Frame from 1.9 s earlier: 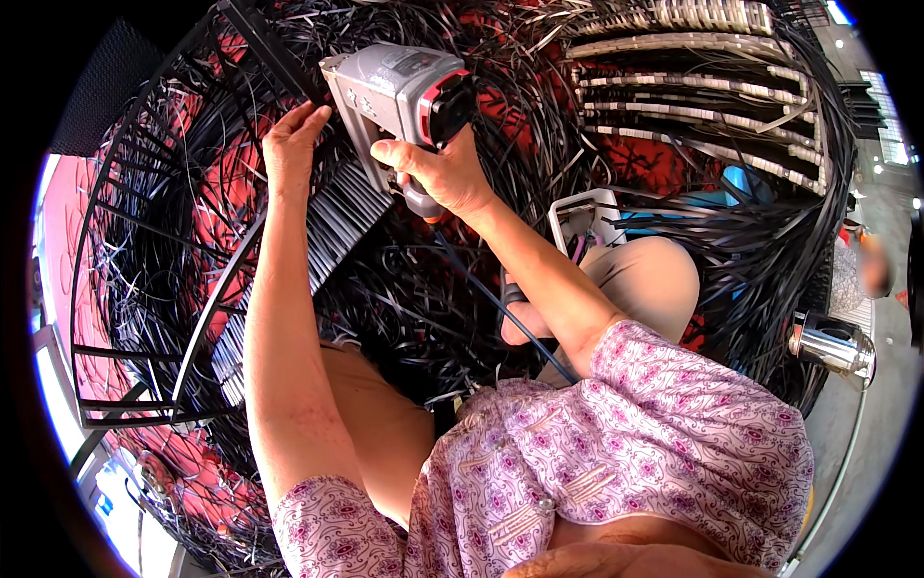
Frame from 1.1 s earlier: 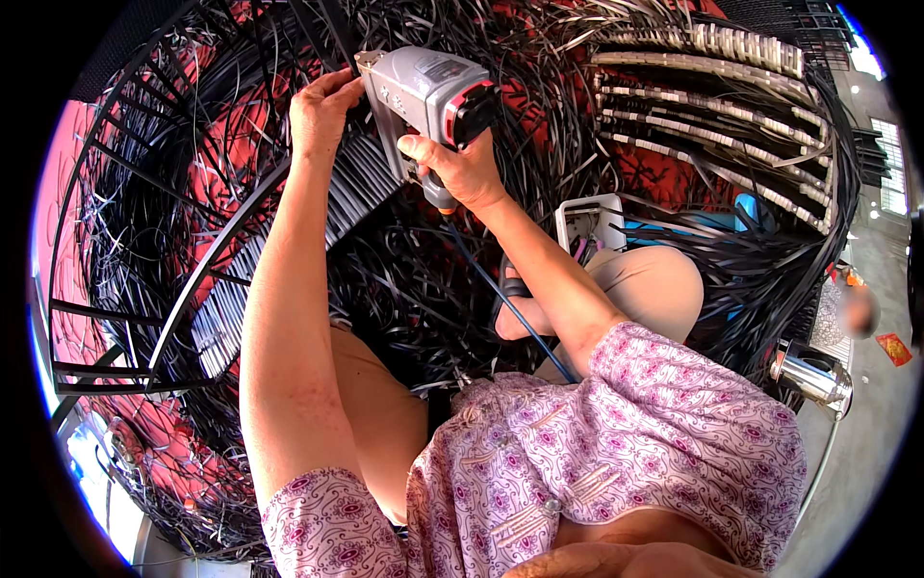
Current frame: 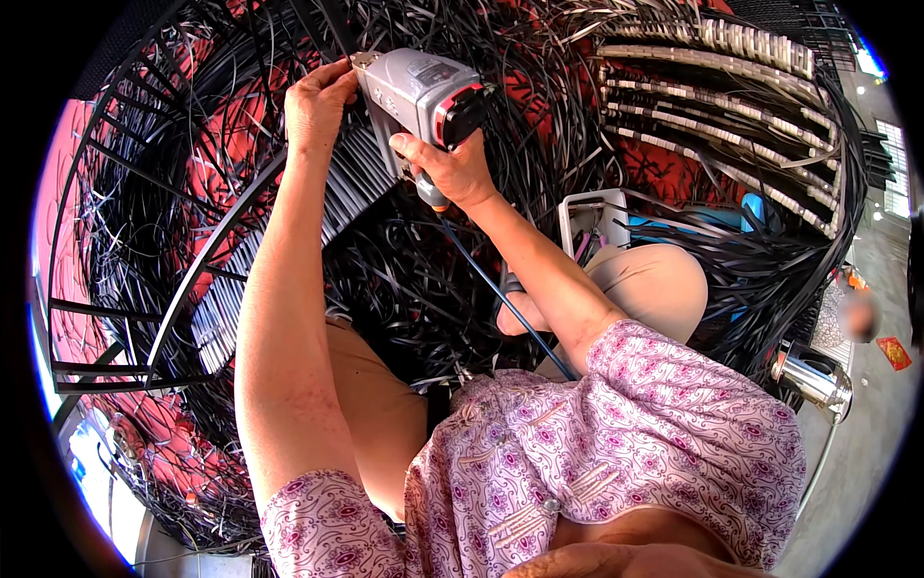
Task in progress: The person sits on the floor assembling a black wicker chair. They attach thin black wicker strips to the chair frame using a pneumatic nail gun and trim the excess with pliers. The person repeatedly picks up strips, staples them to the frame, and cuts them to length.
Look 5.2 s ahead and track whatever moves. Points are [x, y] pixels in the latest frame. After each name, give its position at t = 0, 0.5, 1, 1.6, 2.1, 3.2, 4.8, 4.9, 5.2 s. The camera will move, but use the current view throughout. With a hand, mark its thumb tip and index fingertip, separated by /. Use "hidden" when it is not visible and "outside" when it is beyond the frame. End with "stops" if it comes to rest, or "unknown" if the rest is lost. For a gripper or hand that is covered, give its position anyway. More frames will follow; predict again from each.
gray pneumatic nail gun: [423, 113] [445, 107] [430, 119] [422, 121] [422, 120] [421, 115] [422, 126] stops
left hand: [354, 72]/[352, 61] [357, 78]/[343, 69] [360, 75]/[343, 76] [354, 79]/[344, 76] [356, 77]/[344, 75] [346, 94]/[341, 71] [347, 100]/[326, 93] stops
right hand: [397, 143]/[407, 123] [419, 132]/[425, 114] [406, 148]/[413, 129] [400, 148]/[407, 132] [401, 149]/[410, 131] [399, 143]/[406, 135] [400, 152]/[411, 151] [400, 151]/[411, 151] [396, 150]/[405, 145]

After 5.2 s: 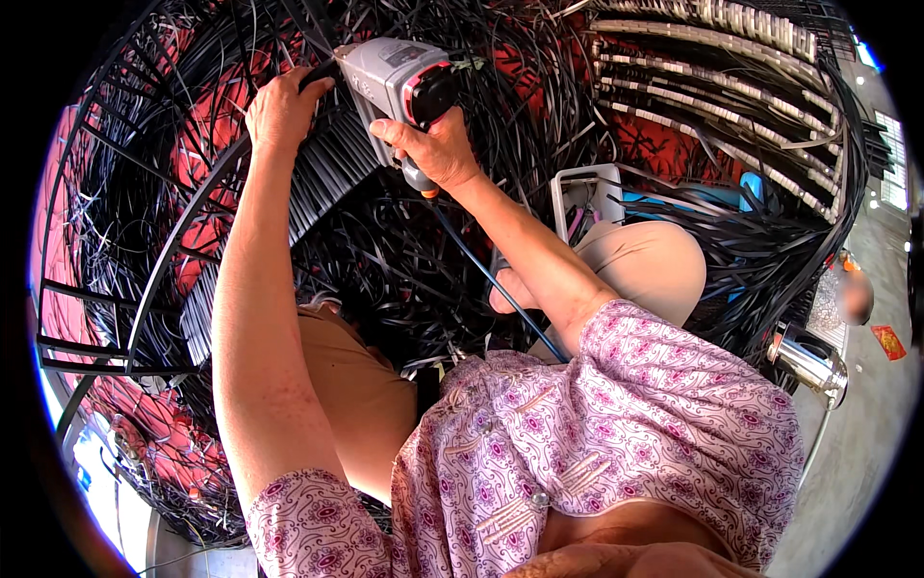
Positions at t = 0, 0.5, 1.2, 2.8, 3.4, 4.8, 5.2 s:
gray pneumatic nail gun: [400, 98] [400, 99] [456, 86] [672, 129] [605, 197] [514, 162] [514, 162]
pink-handled cutting pliers: hidden hidden hidden [618, 239] hidden [585, 226] [616, 216]
black metal chair frame: [191, 185] [191, 185] [201, 186] [206, 173] [209, 132] [249, 112] [245, 117]
left hand: [330, 78]/[309, 74] [332, 81]/[307, 73] [343, 68]/[312, 73] [335, 79]/[297, 80] [338, 69]/[287, 72] stops
right hand: [379, 127]/[389, 122] [380, 127]/[393, 128] [433, 93]/[434, 101] [664, 115]/[665, 67] [585, 221]/[601, 201] [566, 234]/[580, 224] [591, 213]/[590, 209]

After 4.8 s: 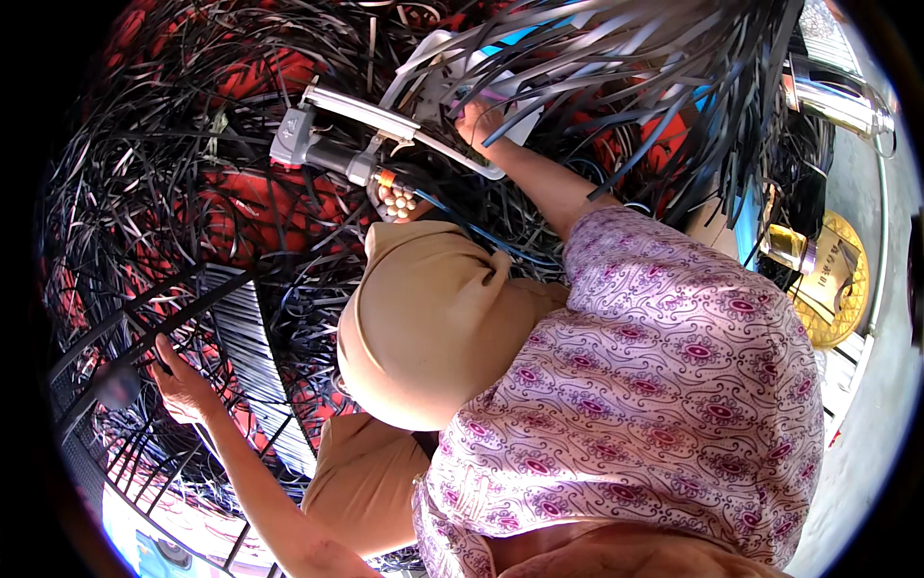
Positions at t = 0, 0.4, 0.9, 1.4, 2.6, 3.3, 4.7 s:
pink-handled cutting pliers: [465, 104] [479, 82] [298, 151] [178, 410] [143, 353] [134, 370] [147, 364]
black metal chair frame: [180, 419] [183, 421] [191, 433] [188, 437] [191, 436] [190, 436] [200, 447]
left hand: [160, 335]/[157, 355] [161, 336]/[158, 355] [166, 336]/[161, 351] [162, 353]/[162, 331] [164, 337]/[168, 363] [161, 339]/[160, 357] [154, 341]/[149, 347]
right hand: [459, 119]/[465, 95] [457, 90]/[455, 84] [337, 140]/[338, 143] [201, 426]/[202, 420] [159, 304]/[129, 295] [147, 321]/[119, 304] [173, 302]/[154, 261]

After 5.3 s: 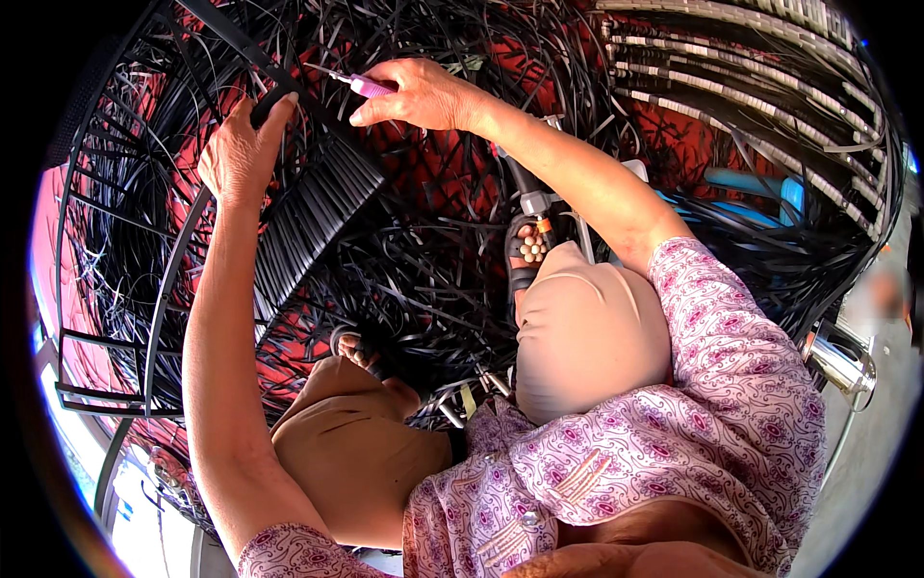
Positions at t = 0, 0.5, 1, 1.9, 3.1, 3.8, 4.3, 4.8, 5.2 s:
pink-handled cutting pliers: [361, 85] [362, 85] [308, 33] [303, 18] [305, 29] [358, 38] [588, 186] [559, 450] [505, 433]
black metal chair frame: [188, 210] [184, 217] [179, 213] [180, 213] [180, 217] [175, 212] [196, 310] [214, 339] [220, 360]
left hand: [293, 98]/[255, 115] [299, 101]/[259, 134] [306, 109]/[269, 132] [306, 108]/[268, 133] [308, 110]/[268, 131] [322, 128]/[284, 149] [385, 223]/[356, 223] [409, 295]/[387, 288] [418, 296]/[402, 280]
right hand: [355, 122]/[384, 102] [356, 126]/[373, 103] [318, 76]/[322, 17] [319, 29]/outside [331, 19]/outside [369, 89]/[354, 55] [588, 296]/[549, 210] [545, 515]/[493, 409] [497, 479]/[436, 409]

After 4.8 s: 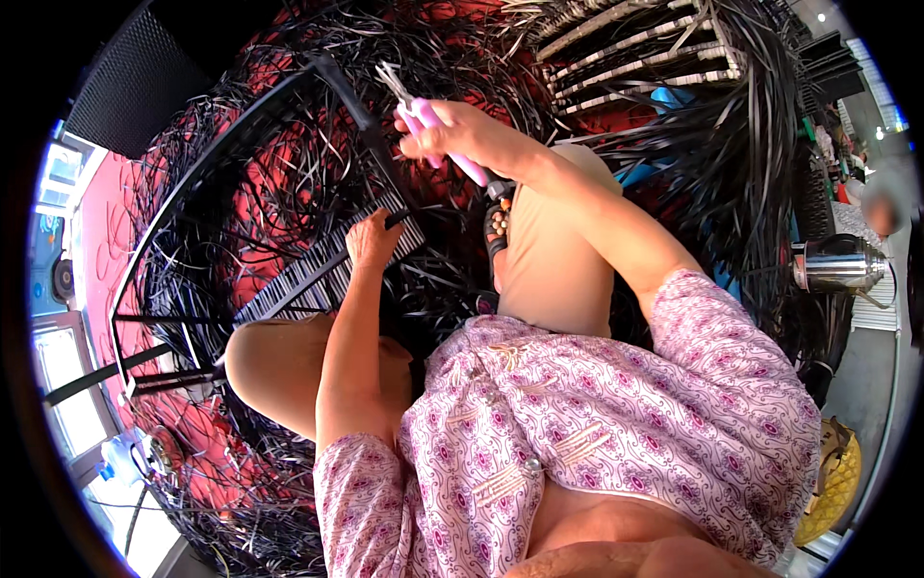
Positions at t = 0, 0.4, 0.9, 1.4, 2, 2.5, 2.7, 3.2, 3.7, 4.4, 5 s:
pink-handled cutting pliers: [419, 117] [394, 131] [444, 125] [473, 197] [447, 179] [528, 130] [607, 128] [567, 240] [586, 235] [608, 229] [608, 229]
short black wicker strip: hidden [405, 195] [409, 197] [428, 228] [420, 222] [409, 251] [397, 240] [377, 263] hidden hidden hidden
left hand: [400, 226]/[387, 224] [403, 211]/[394, 203] [394, 196]/[411, 201] [419, 206]/[428, 210] [423, 212]/[430, 213] [393, 236]/[405, 230] [381, 231]/[391, 219] [372, 246]/[378, 238] [406, 303]/[410, 293] [423, 291]/[419, 289] [434, 281]/[430, 278]
right hand: [410, 138]/[402, 133] [392, 131]/[380, 142] [438, 119]/[413, 137] [466, 204]/[462, 214] [460, 194]/[449, 189] [554, 155]/[508, 139] [645, 156]/[565, 128] [569, 216]/[557, 228] [564, 237]/[559, 259] [563, 308]/[562, 308] [784, 310]/[785, 304]

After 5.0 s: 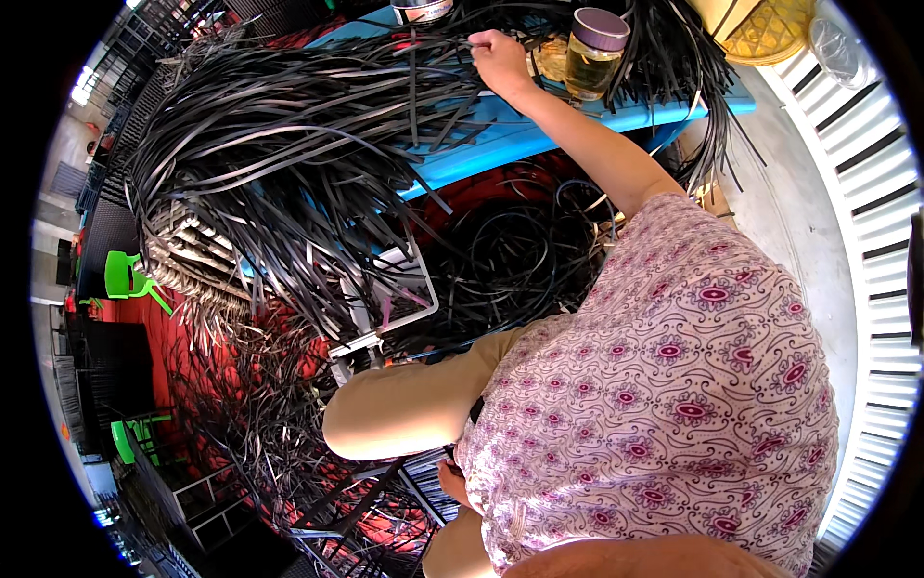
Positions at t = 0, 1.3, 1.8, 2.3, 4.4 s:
long black wicker strip: [472, 61] [430, 42] [435, 32] [378, 83] [421, 90]
left hand: [449, 455]/[448, 452] [449, 447]/[446, 444] [449, 446]/[446, 443] [451, 450]/[447, 446] [431, 441]/[424, 437]
right hand: [476, 45]/[470, 41] [446, 52]/[443, 21] [439, 25]/[439, 16] [393, 77]/[389, 70] [392, 43]/[406, 55]

